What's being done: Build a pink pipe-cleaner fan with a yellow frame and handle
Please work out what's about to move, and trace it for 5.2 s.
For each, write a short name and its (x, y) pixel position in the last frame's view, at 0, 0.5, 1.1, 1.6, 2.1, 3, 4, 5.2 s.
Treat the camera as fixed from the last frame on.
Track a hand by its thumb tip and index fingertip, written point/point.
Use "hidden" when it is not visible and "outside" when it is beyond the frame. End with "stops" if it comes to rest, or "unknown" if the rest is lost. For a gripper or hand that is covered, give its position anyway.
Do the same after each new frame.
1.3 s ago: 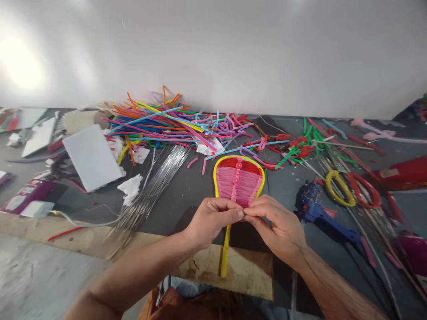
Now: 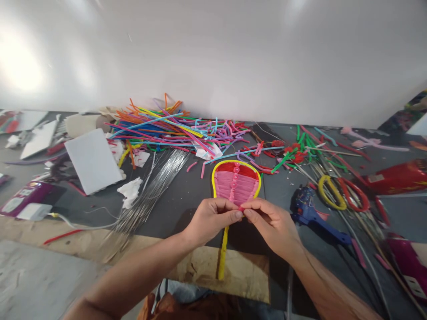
blue hot glue gun: (311, 214) (311, 214) (311, 214) (311, 214) (308, 214) (373, 249) outside (311, 224)
small pink pipe-cleaner coil: (241, 210) (242, 215) (244, 218) (234, 206) (215, 181) (254, 216) (393, 138) (211, 192)
left hand: (245, 213)/(241, 217) (244, 215)/(242, 222) (242, 217)/(243, 224) (241, 208)/(236, 208) (218, 184)/(215, 184) (258, 218)/(251, 219) (384, 140)/(380, 141) (206, 194)/(211, 195)
right hand: (245, 210)/(241, 210) (245, 214)/(243, 220) (243, 215)/(249, 226) (295, 196)/(287, 187) (321, 232)/(311, 209) (350, 253)/(328, 255) outside (269, 132)/(277, 132)

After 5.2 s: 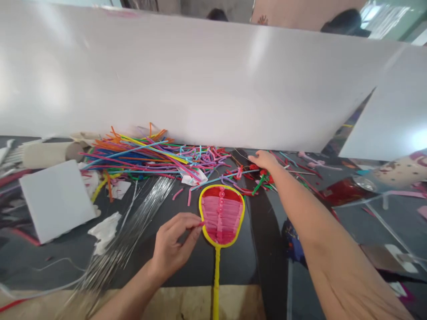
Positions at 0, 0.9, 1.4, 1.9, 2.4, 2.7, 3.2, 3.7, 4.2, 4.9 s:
blue hot glue gun: (294, 242) (294, 242) (294, 242) (294, 242) (294, 242) (301, 245) (289, 245) (273, 245) (269, 243) (269, 244)
black smartphone: (243, 157) (260, 143) (270, 135) (272, 136) (275, 140) stops
small pink pipe-cleaner coil: (203, 223) (205, 227) (206, 224) (206, 224) (212, 231) (222, 238) (228, 238) (221, 226) stops
left hand: (198, 226)/(203, 227) (202, 229)/(207, 230) (203, 227)/(207, 228) (203, 228)/(208, 229) (213, 234)/(214, 233) (227, 242)/(220, 240) (235, 239)/(228, 241) (225, 227)/(220, 231) stops

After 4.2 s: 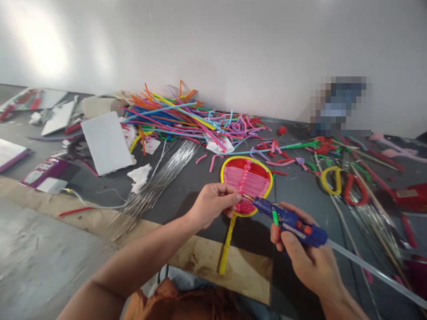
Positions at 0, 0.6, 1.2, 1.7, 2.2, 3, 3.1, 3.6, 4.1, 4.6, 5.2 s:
blue hot glue gun: (292, 222) (292, 223) (315, 221) (333, 219) (342, 222) stops
small pink pipe-cleaner coil: (241, 196) (241, 195) (237, 190) (239, 186) stops
left hand: (246, 196)/(241, 200) (247, 195)/(241, 200) (239, 190)/(235, 194) (237, 186)/(238, 189) (239, 190)/(240, 191) (240, 188)/(244, 190) (238, 188)/(244, 187) (244, 214)/(245, 193) (233, 201)/(242, 193) (224, 205)/(235, 203) (215, 200)/(228, 203)
right hand: (282, 228)/(280, 207) (278, 228)/(280, 207) (300, 226)/(308, 201) (338, 232)/(348, 205) (314, 226)/(316, 203) (303, 243)/(303, 221) (305, 243)/(305, 222) (308, 249)/(307, 228) (340, 258)/(342, 237) (372, 220)/(358, 203) (338, 156)/(334, 157)

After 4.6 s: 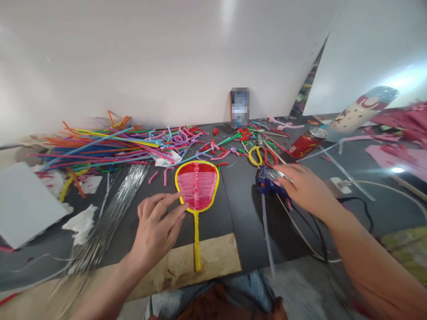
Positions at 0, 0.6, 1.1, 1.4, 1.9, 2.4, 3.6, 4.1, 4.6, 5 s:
thin string of pearl beads: hidden (254, 140) (261, 140) (208, 201) (196, 196) (195, 208) (201, 212) hidden hidden hidden
tiny pearl bead: hidden hidden hidden hidden hidden hidden (209, 205) (224, 177) (206, 200) (201, 198)
left hand: (180, 212)/(189, 206) (173, 212)/(184, 209) (183, 212)/(187, 200) (201, 207)/(211, 202) (191, 193)/(201, 195) (198, 204)/(196, 220) (195, 217)/(197, 227) (136, 184)/(145, 172) (210, 201)/(214, 200) (205, 200)/(206, 204)
right hand: (279, 176)/(270, 168) (255, 141)/(254, 143) (261, 132)/(263, 139) (217, 185)/(220, 191) (201, 204)/(205, 209) (212, 200)/(208, 185) (211, 207)/(209, 213) (228, 175)/(224, 176) (213, 199)/(202, 198) (211, 201)/(197, 198)

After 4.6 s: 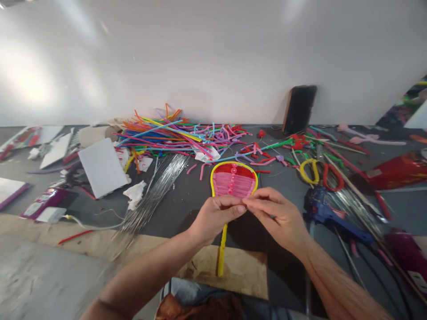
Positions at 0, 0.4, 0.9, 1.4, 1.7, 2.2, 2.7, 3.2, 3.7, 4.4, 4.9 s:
blue hot glue gun: (327, 213) (327, 213) (327, 213) (326, 211) (323, 207) (351, 258) (302, 252) (296, 248) stops
left hand: (249, 207)/(252, 207) (245, 205)/(243, 208) (243, 205)/(239, 207) (260, 234)/(256, 236) (261, 235)/(254, 235) (247, 208)/(242, 213) (246, 210)/(242, 215) stops
right hand: (253, 206)/(240, 201) (249, 208)/(235, 200) (302, 184)/(302, 164) (338, 224)/(338, 205) (334, 220)/(328, 192) (333, 261)/(316, 258) (286, 255)/(281, 259) (281, 250)/(278, 256) (279, 252)/(277, 251) (280, 250)/(279, 248) (279, 251)/(281, 249)

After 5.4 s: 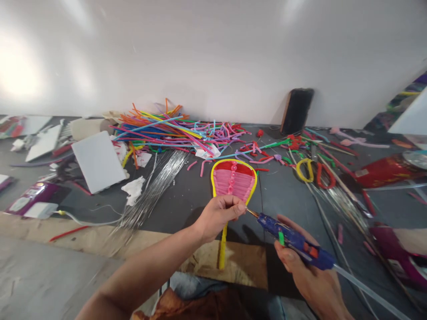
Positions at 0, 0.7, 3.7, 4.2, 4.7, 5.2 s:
blue hot glue gun: (296, 240) (297, 240) hidden hidden hidden (338, 205)
tiny pearl bead: (245, 208) (246, 207) (232, 185) (233, 184) hidden hidden
left hand: (249, 205)/(243, 212) (249, 206)/(244, 213) (219, 194)/(233, 189) (219, 191)/(234, 186) (213, 212)/(210, 222) (175, 195)/(173, 191)

